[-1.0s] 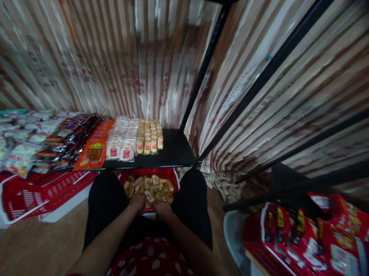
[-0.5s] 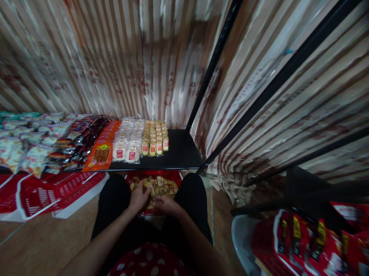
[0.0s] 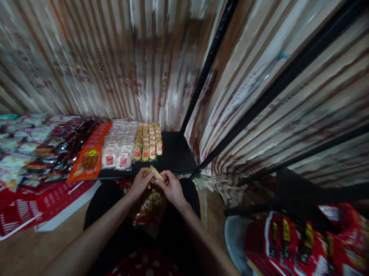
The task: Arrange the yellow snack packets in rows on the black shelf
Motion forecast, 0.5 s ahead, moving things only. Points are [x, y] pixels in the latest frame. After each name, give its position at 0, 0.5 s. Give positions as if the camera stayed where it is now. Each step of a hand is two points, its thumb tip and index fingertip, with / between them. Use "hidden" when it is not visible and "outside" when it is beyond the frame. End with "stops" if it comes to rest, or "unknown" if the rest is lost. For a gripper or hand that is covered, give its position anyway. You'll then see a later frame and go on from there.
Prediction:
yellow snack packet with red label: [157, 174] [170, 161]
left hand: [154, 170]/[153, 173] [169, 160]/[165, 158]
right hand: [158, 180]/[159, 178] [172, 166]/[172, 164]

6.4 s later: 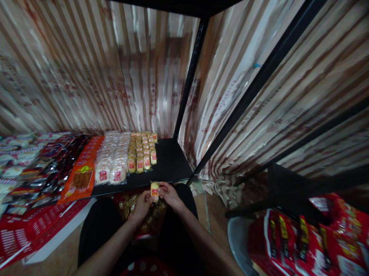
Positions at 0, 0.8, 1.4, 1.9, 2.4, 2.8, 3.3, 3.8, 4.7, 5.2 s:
yellow snack packet with red label: [155, 192] [162, 181] [170, 158] [166, 139] [161, 137] [164, 135] [161, 137] stops
left hand: [155, 196]/[155, 195] [161, 183]/[163, 178] [169, 156]/[171, 151] [170, 144]/[167, 142] [165, 141]/[161, 140] [164, 141]/[160, 141] [164, 141]/[161, 141] [171, 155]/[168, 149] [141, 214]/[143, 204] unknown
right hand: [158, 189]/[157, 185] [168, 182]/[164, 173] [170, 161]/[168, 160] [169, 142]/[169, 141] [164, 139]/[164, 138] [167, 136]/[167, 136] [163, 139]/[163, 138] [169, 148]/[167, 145] [149, 214]/[146, 212] [147, 212]/[145, 209]

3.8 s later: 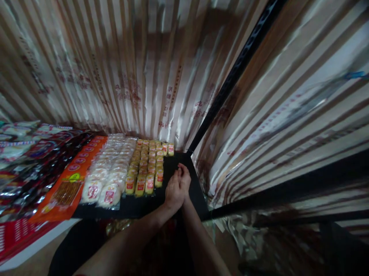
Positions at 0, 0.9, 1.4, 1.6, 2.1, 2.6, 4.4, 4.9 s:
yellow snack packet with red label: hidden hidden hidden hidden [136, 243] [157, 223] [180, 149] [177, 148]
left hand: [181, 181]/[178, 171] [128, 254]/[133, 236] unknown
right hand: [179, 170]/[178, 164] [138, 252]/[135, 246] [136, 249]/[135, 241] [130, 252]/[127, 246] [138, 254]/[133, 237] [162, 236]/[164, 217] [183, 152]/[182, 151] [180, 152]/[179, 150]

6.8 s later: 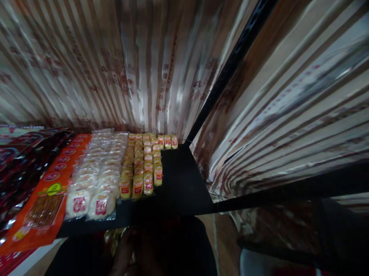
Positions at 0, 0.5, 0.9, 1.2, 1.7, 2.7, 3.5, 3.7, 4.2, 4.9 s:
yellow snack packet with red label: hidden hidden [135, 243] [136, 261] [156, 240] [178, 202] [184, 191] [183, 185] [187, 162] [186, 143]
left hand: [133, 236]/[138, 229] [137, 236]/[140, 232] [134, 251]/[136, 251] [140, 273]/[140, 251] [157, 246]/[154, 227] [174, 210]/[174, 201] [181, 198]/[180, 192] [183, 193]/[179, 187] [183, 178]/[179, 168] [182, 155]/[180, 147]

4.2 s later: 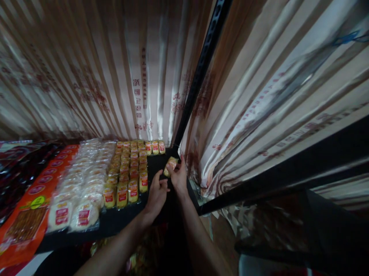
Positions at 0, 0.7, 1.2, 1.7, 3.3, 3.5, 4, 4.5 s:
yellow snack packet with red label: [171, 166] [172, 147] [168, 146] [169, 145] [166, 147] stops
yellow snack packet with red label: hidden hidden hidden hidden hidden hidden [119, 260] [142, 233]
left hand: [165, 182]/[163, 172] [167, 159]/[166, 151] [165, 156]/[164, 150] [167, 161]/[166, 154] [111, 265]/[119, 253] [112, 267]/[120, 254] [116, 271]/[119, 254] [137, 244]/[136, 235]
right hand: [167, 166]/[179, 157] [172, 150]/[176, 144] [170, 150]/[171, 145] [169, 153]/[172, 145] [116, 255]/[116, 245] [119, 252]/[117, 246] [122, 266]/[125, 247] [140, 251]/[141, 244]

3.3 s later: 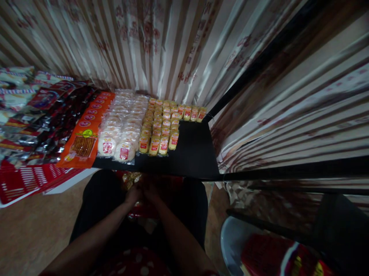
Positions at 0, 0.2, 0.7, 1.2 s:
yellow snack packet with red label: hidden hidden [151, 189] [175, 178]
left hand: [139, 190]/[144, 186] [140, 192]/[145, 187] [149, 194]/[149, 186] [171, 183]/[168, 178]
right hand: [143, 186]/[142, 180] [145, 185]/[143, 181] [154, 193]/[155, 183] [175, 188]/[174, 184]

